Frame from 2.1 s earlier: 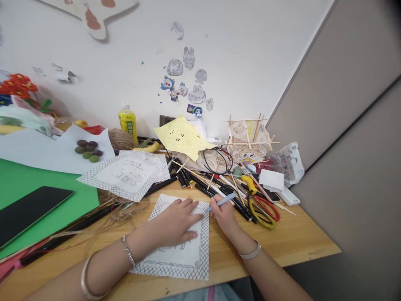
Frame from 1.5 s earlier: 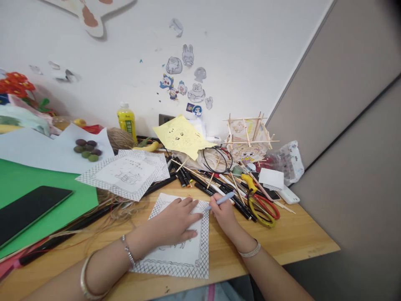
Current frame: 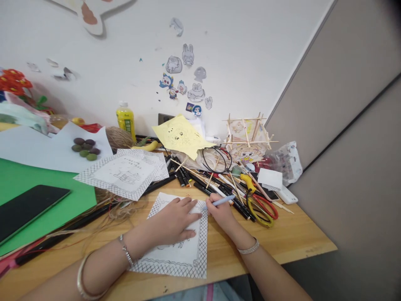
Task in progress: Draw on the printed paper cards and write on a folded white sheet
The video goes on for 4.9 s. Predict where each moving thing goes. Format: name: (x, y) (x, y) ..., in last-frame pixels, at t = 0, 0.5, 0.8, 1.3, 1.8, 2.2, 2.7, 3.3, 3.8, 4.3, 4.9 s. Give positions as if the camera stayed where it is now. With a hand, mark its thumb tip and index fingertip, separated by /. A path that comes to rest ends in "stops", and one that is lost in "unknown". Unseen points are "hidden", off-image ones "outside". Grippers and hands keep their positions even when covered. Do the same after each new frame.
left hand: (194, 234)/(201, 218) (193, 234)/(200, 217) (194, 234)/(201, 217) (194, 235)/(199, 217) (194, 234)/(200, 217) (194, 234)/(201, 217) (194, 234)/(201, 217) (196, 242)/(204, 213) stops
right hand: (207, 200)/(213, 209) (208, 199)/(215, 208) (211, 197)/(216, 206) (210, 197)/(215, 206) (208, 198)/(214, 206) (210, 196)/(215, 204) (213, 194)/(217, 202) (208, 197)/(214, 206) (208, 197)/(215, 205) (211, 195)/(216, 203) (205, 198)/(211, 208)

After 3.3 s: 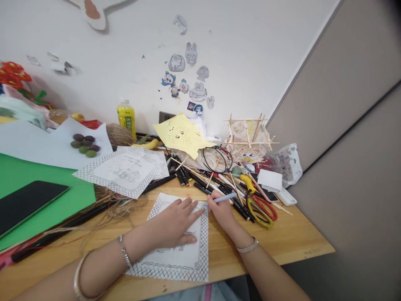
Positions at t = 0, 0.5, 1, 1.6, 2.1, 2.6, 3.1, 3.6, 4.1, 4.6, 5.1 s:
light blue pen: (221, 199) (220, 199) (221, 197) (219, 201) (218, 199) (221, 199) (219, 202) (220, 200) (218, 202) (213, 204) (216, 202)
left hand: (195, 242)/(204, 212) (196, 242)/(202, 214) (195, 242)/(202, 214) (195, 242)/(203, 214) (195, 242)/(202, 214) (197, 249)/(204, 216) stops
right hand: (209, 196)/(214, 206) (208, 197)/(215, 205) (211, 194)/(216, 203) (205, 198)/(211, 207) (208, 196)/(214, 205) (207, 197)/(212, 207) (205, 200)/(212, 208) (209, 197)/(215, 205) (204, 200)/(209, 209) (200, 202)/(207, 210) (203, 199)/(209, 208)

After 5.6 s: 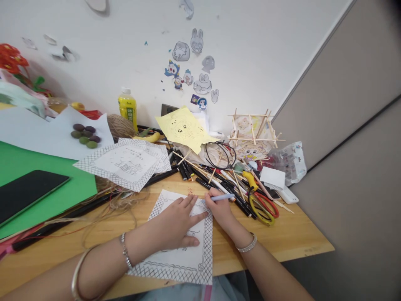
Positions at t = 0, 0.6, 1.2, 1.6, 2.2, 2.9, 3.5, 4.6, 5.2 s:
light blue pen: (218, 197) (233, 193) (242, 191) (230, 195) (229, 196) (238, 193) (234, 196) (223, 207) (217, 202)
white paper card with drawing and crosshatched border: (177, 233) (176, 233) (177, 230) (181, 219) (194, 201) (198, 180) (182, 210) (176, 204) (178, 209)
left hand: (198, 243)/(208, 212) (194, 218)/(200, 200) (185, 204)/(181, 198) (184, 190)/(181, 189) (179, 184)/(179, 181) (186, 178)/(187, 180) (184, 182)/(174, 188) (177, 181)/(179, 183) (181, 187)/(182, 186)
right hand: (207, 194)/(213, 202) (221, 185)/(222, 195) (231, 179)/(229, 187) (220, 183)/(215, 187) (219, 187)/(218, 185) (223, 182)/(221, 181) (219, 187)/(213, 194) (202, 202)/(201, 200) (202, 201)/(210, 214)

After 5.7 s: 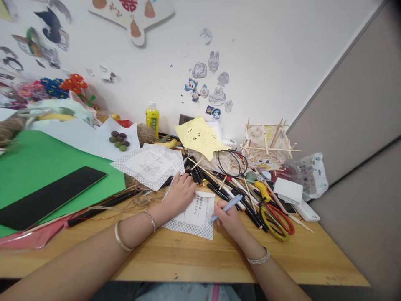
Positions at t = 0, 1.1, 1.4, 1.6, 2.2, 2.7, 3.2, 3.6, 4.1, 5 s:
light blue pen: (226, 208) (231, 209) (231, 208) (234, 206) (231, 208) (230, 212) (230, 212) (230, 211) (230, 212) (239, 210)
left hand: (193, 190)/(194, 189) (192, 190)/(192, 188) (188, 187)/(190, 186) (188, 187)/(190, 187) (198, 197)/(192, 186) stops
right hand: (212, 205)/(219, 219) (217, 203)/(222, 217) (219, 203)/(223, 216) (222, 200)/(225, 214) (216, 205)/(224, 216) (213, 209)/(219, 221) (213, 209)/(221, 220) (215, 207)/(221, 219) (214, 208)/(221, 219) (221, 199)/(222, 202)

